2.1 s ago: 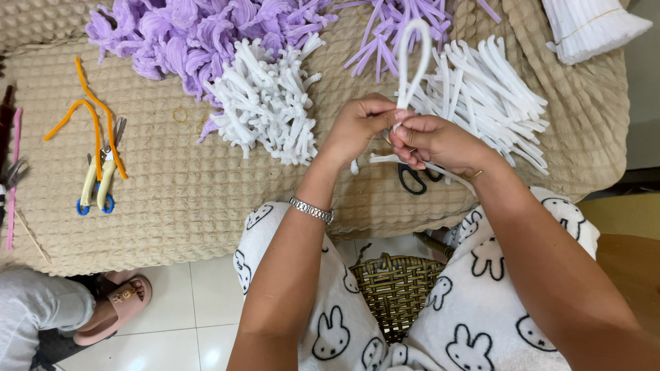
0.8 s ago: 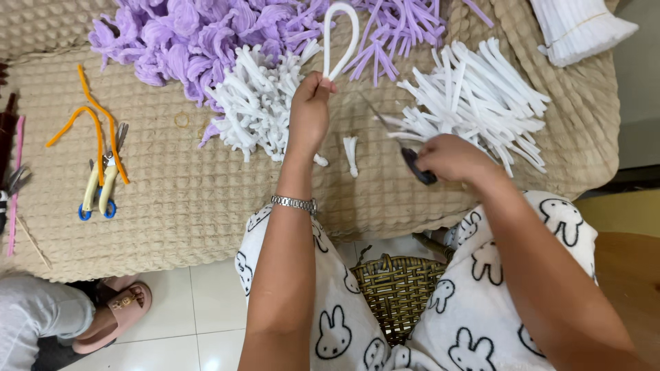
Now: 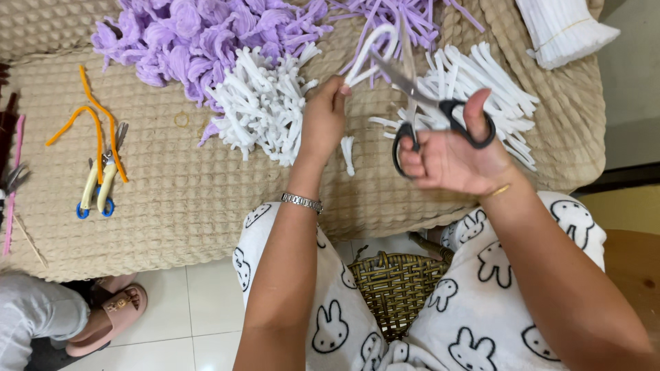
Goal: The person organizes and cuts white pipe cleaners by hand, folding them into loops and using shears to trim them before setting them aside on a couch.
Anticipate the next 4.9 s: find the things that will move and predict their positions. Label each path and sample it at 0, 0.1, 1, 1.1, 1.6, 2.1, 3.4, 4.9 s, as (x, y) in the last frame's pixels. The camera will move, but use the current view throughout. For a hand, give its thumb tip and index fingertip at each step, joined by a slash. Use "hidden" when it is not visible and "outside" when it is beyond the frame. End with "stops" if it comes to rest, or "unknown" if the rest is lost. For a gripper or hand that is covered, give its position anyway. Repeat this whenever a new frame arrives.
black-handled scissors: (425, 106) (449, 69) (423, 123) (391, 131) (396, 152) stops
long white pipe cleaner loop: (371, 55) (395, 56) (315, 43) (322, 47) (379, 65) hidden hidden hidden
bunch of short white pipe cleaners: hidden hidden hidden hidden hidden hidden (407, 81) (367, 98)
left hand: (342, 87)/(350, 92) (363, 94)/(370, 101) (329, 79)/(333, 69) (337, 83)/(338, 78) (396, 107)/(394, 103) (374, 108)/(374, 104) (404, 103)/(405, 105) (384, 90)/(382, 84)
right hand: (485, 93)/(405, 143) (513, 63)/(433, 109) (419, 124)/(423, 133) (403, 155)/(420, 146) (391, 118)/(386, 122) (445, 122)/(451, 111) (435, 106)/(431, 91) (411, 97)/(414, 83)

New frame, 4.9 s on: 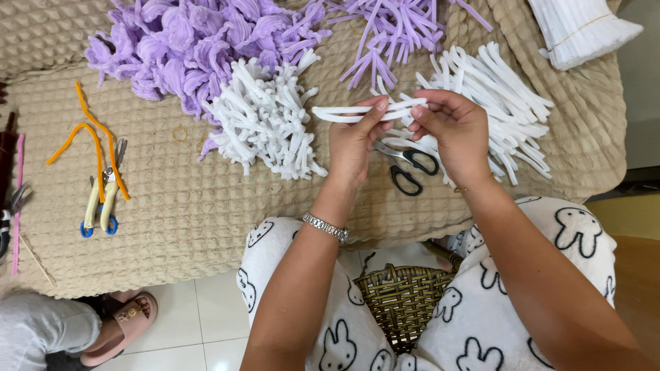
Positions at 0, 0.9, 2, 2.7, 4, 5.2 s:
bunch of short white pipe cleaners: (367, 111) (383, 107) (389, 118) (401, 136) (401, 147) (404, 150)
left hand: (385, 103)/(382, 95) (344, 98)/(351, 92) (385, 117)/(387, 110) (399, 128)/(407, 117) (402, 132)/(407, 120) (415, 134)/(420, 150)
right hand: (413, 110)/(416, 94) (437, 108)/(434, 106) (396, 124)/(405, 117) (399, 122)/(405, 118) (398, 125)/(409, 117) (413, 132)/(415, 119)

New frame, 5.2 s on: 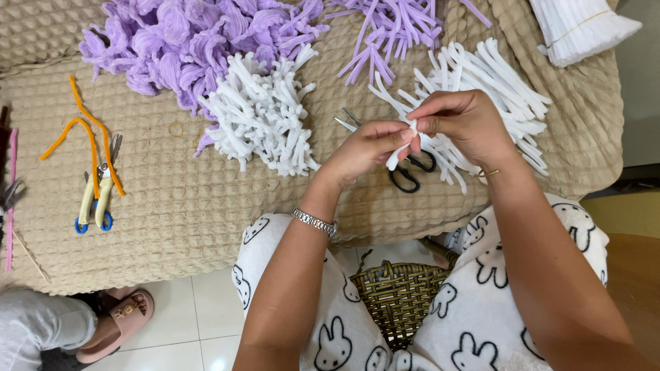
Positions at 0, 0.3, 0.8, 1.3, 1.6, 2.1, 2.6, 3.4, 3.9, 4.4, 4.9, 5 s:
bunch of short white pipe cleaners: (402, 146) (400, 143) (413, 101) (382, 107) (377, 113) (360, 112) (369, 110) (369, 116) (363, 116) (369, 116) (393, 141) (398, 144)
left hand: (414, 130)/(418, 146) (411, 122)/(423, 125) (413, 111)/(411, 100) (374, 92)/(380, 92) (375, 96)/(378, 96) (362, 83)/(357, 84) (380, 87)/(368, 89) (374, 85)/(364, 87) (365, 83)/(356, 86) (374, 89)/(368, 93) (412, 126)/(404, 118) (422, 136)/(416, 132)
right hand: (412, 128)/(414, 114) (406, 118)/(412, 113) (435, 89)/(430, 100) (393, 115)/(389, 129) (384, 128)/(381, 138) (405, 136)/(407, 125) (368, 137)/(373, 119) (373, 138)/(375, 130) (403, 130)/(401, 118) (413, 135)/(419, 128) (426, 128)/(421, 121) (432, 126)/(435, 114)

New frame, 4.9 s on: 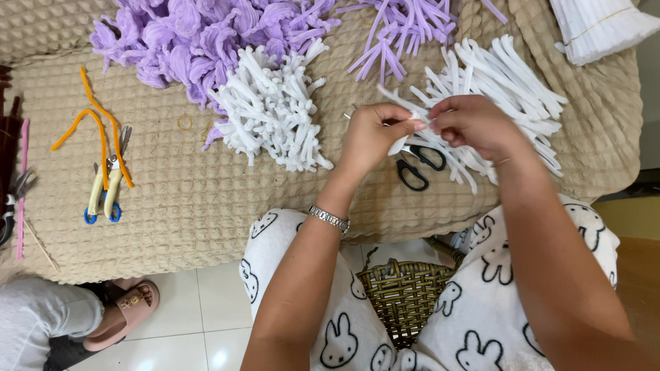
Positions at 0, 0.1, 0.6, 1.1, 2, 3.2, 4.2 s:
bunch of short white pipe cleaners: (402, 139) (407, 143) (406, 147) (402, 130) (404, 123) (381, 104) (381, 106)
left hand: (422, 124)/(414, 116) (432, 134)/(426, 130) (429, 132)/(428, 128) (415, 112)/(418, 109) (413, 127)/(410, 116) (387, 84)/(375, 81) (388, 86)/(383, 88)
right hand: (435, 127)/(431, 120) (442, 124)/(445, 112) (422, 112)/(424, 111) (456, 79)/(444, 68) (430, 88)/(431, 78) (402, 115)/(403, 117) (397, 131)/(400, 128)

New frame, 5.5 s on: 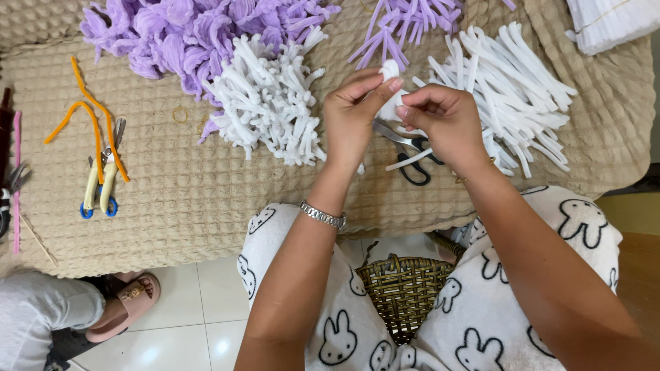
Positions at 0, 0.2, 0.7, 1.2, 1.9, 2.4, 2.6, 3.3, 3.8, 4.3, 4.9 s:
bunch of short white pipe cleaners: (391, 95) (390, 94) (388, 89) (393, 94) (395, 98) (395, 93) (401, 91) (394, 93) (393, 93) (390, 92) (371, 86)
short white pipe cleaner: (410, 160) (410, 160) (410, 160) (410, 160) (410, 160) (410, 160) (410, 160) (410, 160) (410, 160) (410, 160) (409, 174)
left hand: (399, 85)/(395, 74) (395, 83)/(384, 75) (389, 75)/(383, 64) (398, 83)/(390, 72) (402, 81)/(395, 77) (398, 81)/(395, 75) (391, 84)/(397, 81) (410, 89)/(407, 79) (396, 84)/(405, 85) (394, 84)/(402, 82) (375, 78)/(383, 75)
right hand: (398, 110)/(403, 105) (397, 112)/(403, 104) (399, 114)/(405, 105) (397, 111)/(405, 105) (398, 102)/(384, 107) (399, 118)/(390, 132) (404, 114)/(401, 135) (397, 115)/(399, 130) (397, 127)/(393, 136) (395, 121)/(393, 137) (422, 163)/(413, 158)

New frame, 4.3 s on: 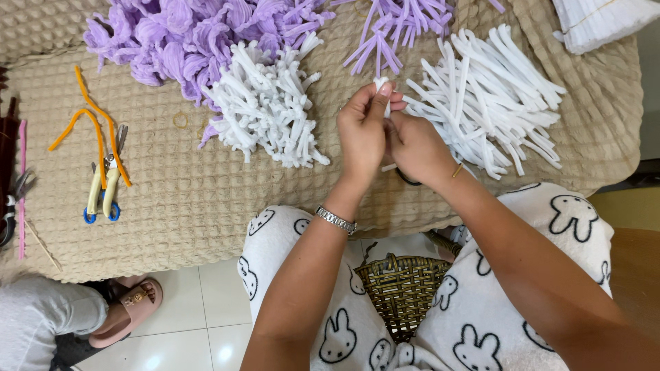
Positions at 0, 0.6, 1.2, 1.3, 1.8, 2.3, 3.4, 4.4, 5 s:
black-handled scissors: (402, 167) (402, 167) (402, 167) (402, 167) (402, 167) (402, 167) (402, 167) (400, 148) (396, 154)
bunch of short white pipe cleaners: (384, 95) (365, 90) (362, 98) (364, 95) (361, 92) (379, 96) (373, 105) (355, 101) (358, 146)
left hand: (387, 87)/(394, 84) (368, 81)/(376, 78) (364, 81)/(376, 68) (368, 83)/(378, 71) (364, 89)/(365, 60) (381, 91)/(377, 73) (370, 82)/(378, 79) (345, 86)/(364, 105) (344, 139)/(363, 145)
right hand: (389, 123)/(388, 138) (418, 164)/(410, 159) (453, 105)/(455, 81) (443, 102)/(442, 76) (418, 150)/(435, 144) (381, 115)/(382, 115) (377, 119)/(369, 138) (411, 170)/(420, 156) (419, 154)/(427, 153)

